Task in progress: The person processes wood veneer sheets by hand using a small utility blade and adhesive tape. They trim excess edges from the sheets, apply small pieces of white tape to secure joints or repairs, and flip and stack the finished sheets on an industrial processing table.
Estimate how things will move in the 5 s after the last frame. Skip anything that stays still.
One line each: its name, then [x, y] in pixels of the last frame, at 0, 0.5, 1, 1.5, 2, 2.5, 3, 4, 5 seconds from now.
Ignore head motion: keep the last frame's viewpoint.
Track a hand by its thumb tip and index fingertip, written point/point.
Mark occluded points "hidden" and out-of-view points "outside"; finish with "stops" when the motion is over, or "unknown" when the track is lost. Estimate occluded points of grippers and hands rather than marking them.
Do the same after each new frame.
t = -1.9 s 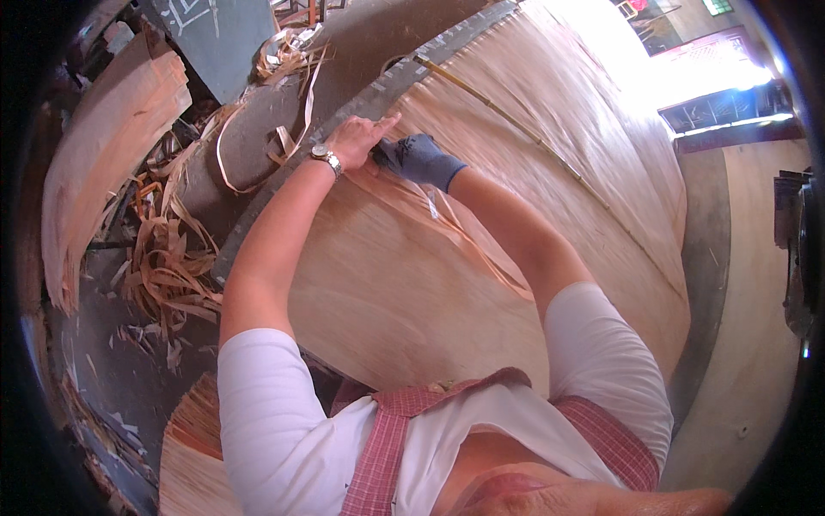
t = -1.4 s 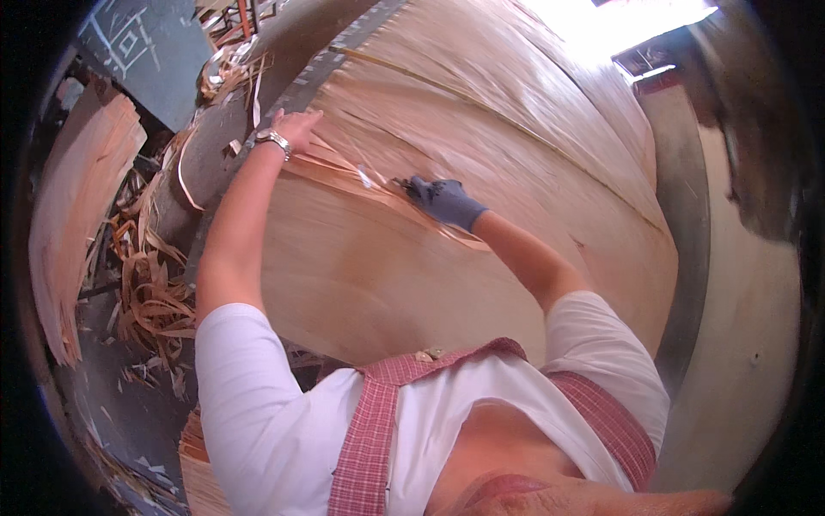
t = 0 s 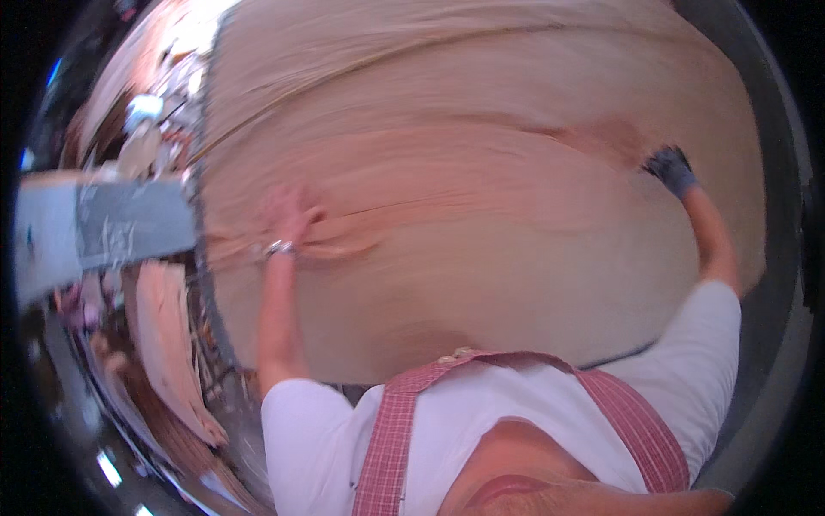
small utility blade: [647, 166] [234, 175] [208, 191] [323, 153] [453, 140] [594, 179] [589, 206] [535, 109] [608, 126]
long veneer strip: [338, 245] [338, 245] [338, 245] [338, 245] [338, 245] [338, 245] [338, 245] [369, 184] [385, 164]
left hand: [315, 218]/[296, 191] [225, 192]/[206, 190] [228, 206]/[208, 200] [300, 181]/[279, 163] [408, 176]/[396, 133] [439, 184]/[423, 139] [432, 181]/[414, 138] [483, 137]/[469, 127] [502, 147]/[462, 132]
right hand: [630, 159]/[628, 154] [245, 178]/[244, 170] [223, 200]/[222, 192] [336, 157]/[334, 151] [470, 146]/[467, 140] [602, 190]/[602, 183] [594, 219]/[596, 202] [540, 123]/[541, 128] [607, 123]/[599, 118]

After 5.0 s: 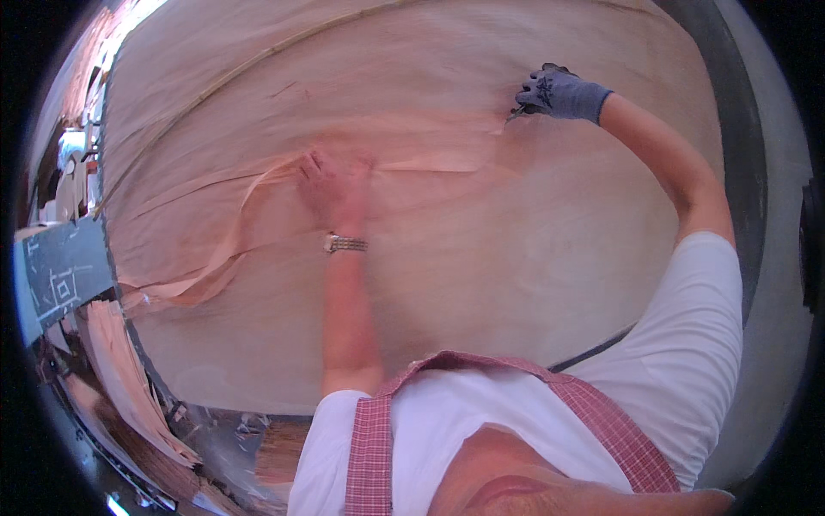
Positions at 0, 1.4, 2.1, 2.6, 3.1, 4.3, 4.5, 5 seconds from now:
small utility blade: [518, 111] [449, 117] [425, 95] [496, 167] [357, 287] [207, 241] [214, 234] [185, 202]
long veneer strip: [264, 181] [264, 185] [240, 302] [229, 302] [178, 322] [106, 285] [106, 285] hidden
narrow veneer strip: hidden hidden hidden hidden [194, 258] [136, 215] [77, 258] hidden
left hand: [365, 156]/[313, 146] [359, 158]/[324, 130] [327, 382]/[316, 379] [328, 377]/[308, 345] [160, 417]/[153, 410] [131, 208]/[134, 207] [79, 256]/[76, 254] unknown
right hand: [516, 107]/[507, 100] [457, 142]/[459, 144] [421, 131]/[433, 133] [479, 203]/[481, 193] [363, 295]/[365, 277] [210, 254]/[212, 238] [219, 248]/[221, 232] [186, 213]/[198, 200]

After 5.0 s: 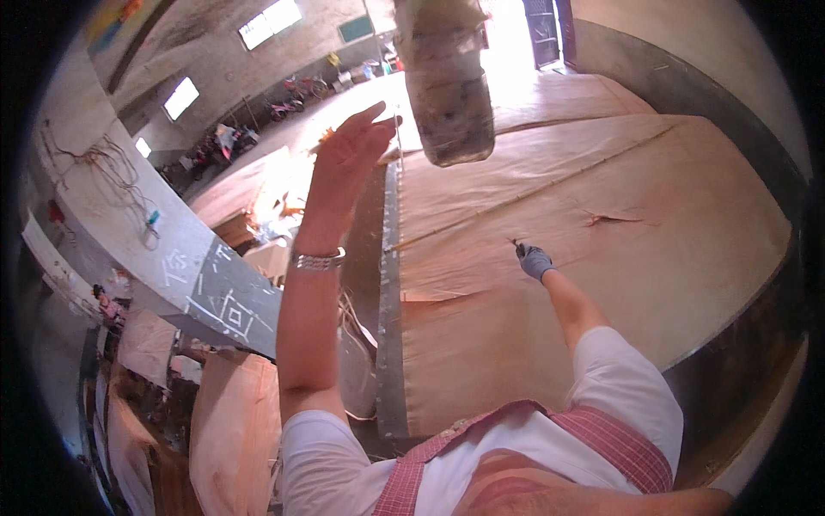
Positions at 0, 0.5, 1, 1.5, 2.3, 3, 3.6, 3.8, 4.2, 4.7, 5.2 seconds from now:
small utility blade: [516, 244] [483, 228] [353, 169] [332, 287] [383, 325] [372, 290] [363, 260] [386, 292] [432, 302] [447, 290] [440, 333]
white perforated tape strip: [398, 139] [432, 201] [378, 287] [336, 199] [373, 296] [356, 255] [345, 223] [383, 276] [419, 296] [410, 320] [408, 331]
left hand: [387, 134]/[390, 115] [443, 280]/[446, 276] [325, 199]/[367, 193] [296, 243]/[328, 240] [370, 271]/[369, 268] [398, 265]/[402, 261] [347, 249]/[348, 246] [385, 261]/[386, 257] [421, 262]/[420, 258] [409, 283]/[417, 275] [418, 313]/[420, 308]
right hand: [519, 247]/[522, 246] outside [334, 207]/[339, 205] [318, 284]/[318, 267] [379, 327]/[384, 326] [394, 282]/[398, 284] [354, 262]/[358, 261] [377, 285]/[383, 288] [419, 305]/[418, 311] [435, 301]/[439, 306] [425, 333]/[421, 338]

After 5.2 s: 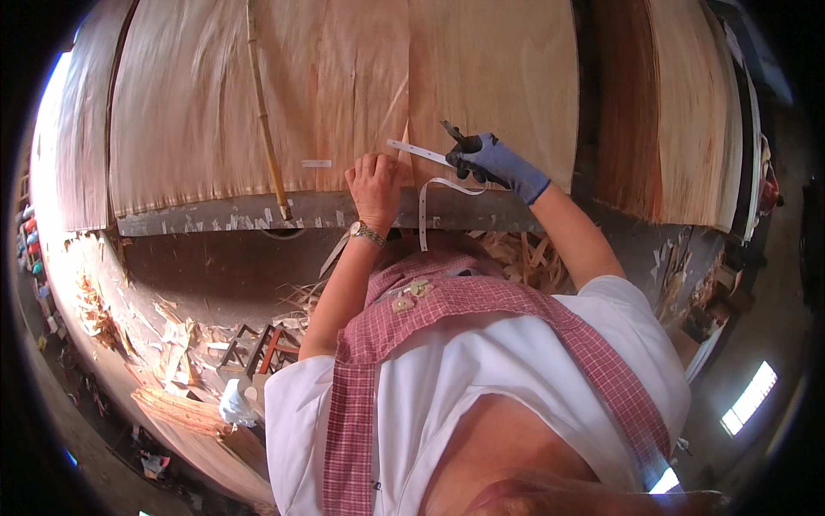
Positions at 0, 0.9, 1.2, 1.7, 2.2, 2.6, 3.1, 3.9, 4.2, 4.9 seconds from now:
small utility blade: [454, 133] [442, 64] [430, 57] [618, 25] outside outside outside outside outside outside
white perforated tape strip: [441, 182] [473, 152] [455, 141] [586, 82] [530, 16] outside outside outside outside outside
left hand: [400, 166]/[393, 162] [404, 178]/[413, 153] [413, 95]/[415, 69] [395, 98]/[390, 74] [396, 87]/[389, 70] outside outside outside outside outside
right hand: [452, 155]/[451, 163] [440, 87]/[448, 94] [427, 75]/[434, 82] [611, 38]/[597, 28] outside outside outside outside outside outside

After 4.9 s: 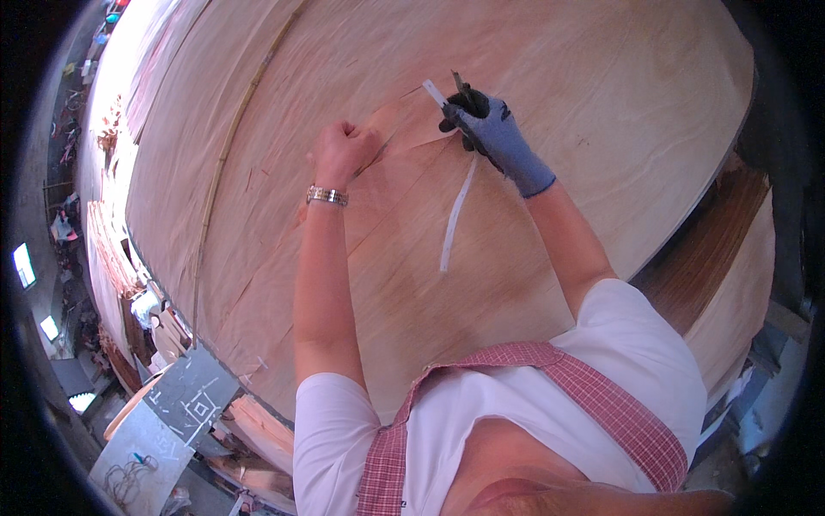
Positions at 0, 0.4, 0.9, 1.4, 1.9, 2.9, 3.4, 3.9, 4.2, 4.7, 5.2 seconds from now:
small utility blade: [460, 85] [434, 79] [435, 76] [478, 96] [490, 109] [389, 132] [424, 128] [356, 137] [354, 117] [352, 125] [350, 159]
white perforated tape strip: [458, 204] [456, 187] [457, 187] [479, 200] [485, 207] [442, 204] [415, 146] [430, 187] [418, 189] [410, 186] [425, 201]
small veneer scrap: [380, 129] [381, 130] [316, 205] [316, 205] [316, 205] [316, 205] [316, 205] [316, 205] [316, 201] [318, 195] [295, 214]
left hand: [371, 135]/[360, 143] [370, 134]/[363, 144] [392, 125]/[406, 93] [403, 126]/[417, 97] [437, 169]/[440, 140] [379, 172]/[372, 151] [383, 180]/[383, 154] [357, 172]/[349, 149] [335, 196]/[318, 181] [306, 212]/[303, 211] [281, 243]/[277, 240]
right hand: [452, 105]/[449, 110] [430, 102]/[430, 108] [422, 101]/[430, 110] [467, 125]/[467, 132] [482, 135]/[485, 133] [384, 158]/[397, 153] [427, 145]/[434, 133] [364, 148]/[373, 141] [353, 144]/[365, 146] [351, 151]/[356, 154] [359, 182]/[367, 183]

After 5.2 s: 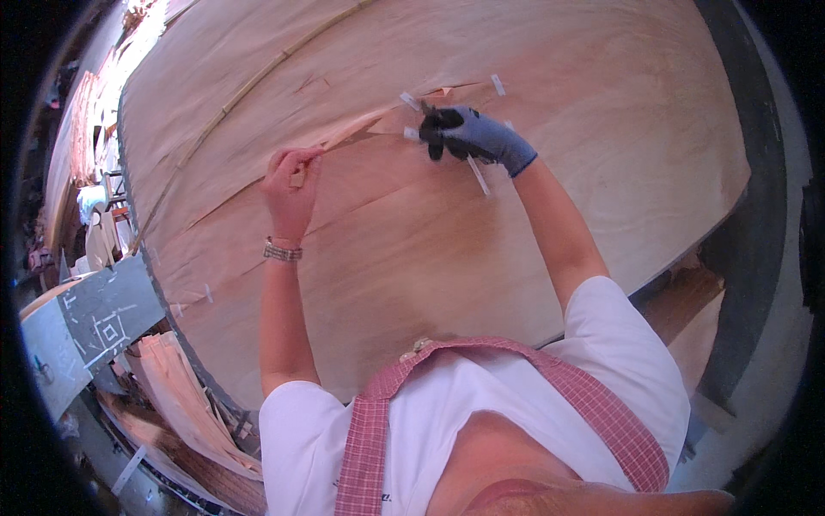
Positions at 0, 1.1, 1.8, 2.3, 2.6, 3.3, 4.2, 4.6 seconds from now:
small utility blade: [428, 111] [408, 107] [386, 109] [385, 106] [412, 130] [436, 177] [294, 137] [354, 197]
white perforated tape strip: [478, 177] [442, 190] [418, 188] [412, 185] [384, 144] [421, 196] hidden hidden
small veneer scrap: [338, 138] [205, 173] stops
left hand: [318, 156]/[316, 151] [317, 185]/[302, 161] [352, 142]/[344, 131] [362, 135]/[362, 122] [362, 140]/[364, 128] [414, 210]/[416, 185] [287, 187]/[283, 166] [276, 199]/[271, 174]
right hand: [428, 134]/[428, 140] [402, 128]/[401, 132] [377, 127]/[379, 132] [370, 128]/[382, 132] [396, 152]/[401, 163] [431, 195]/[434, 200] [296, 162]/[305, 153] [350, 218]/[373, 207]

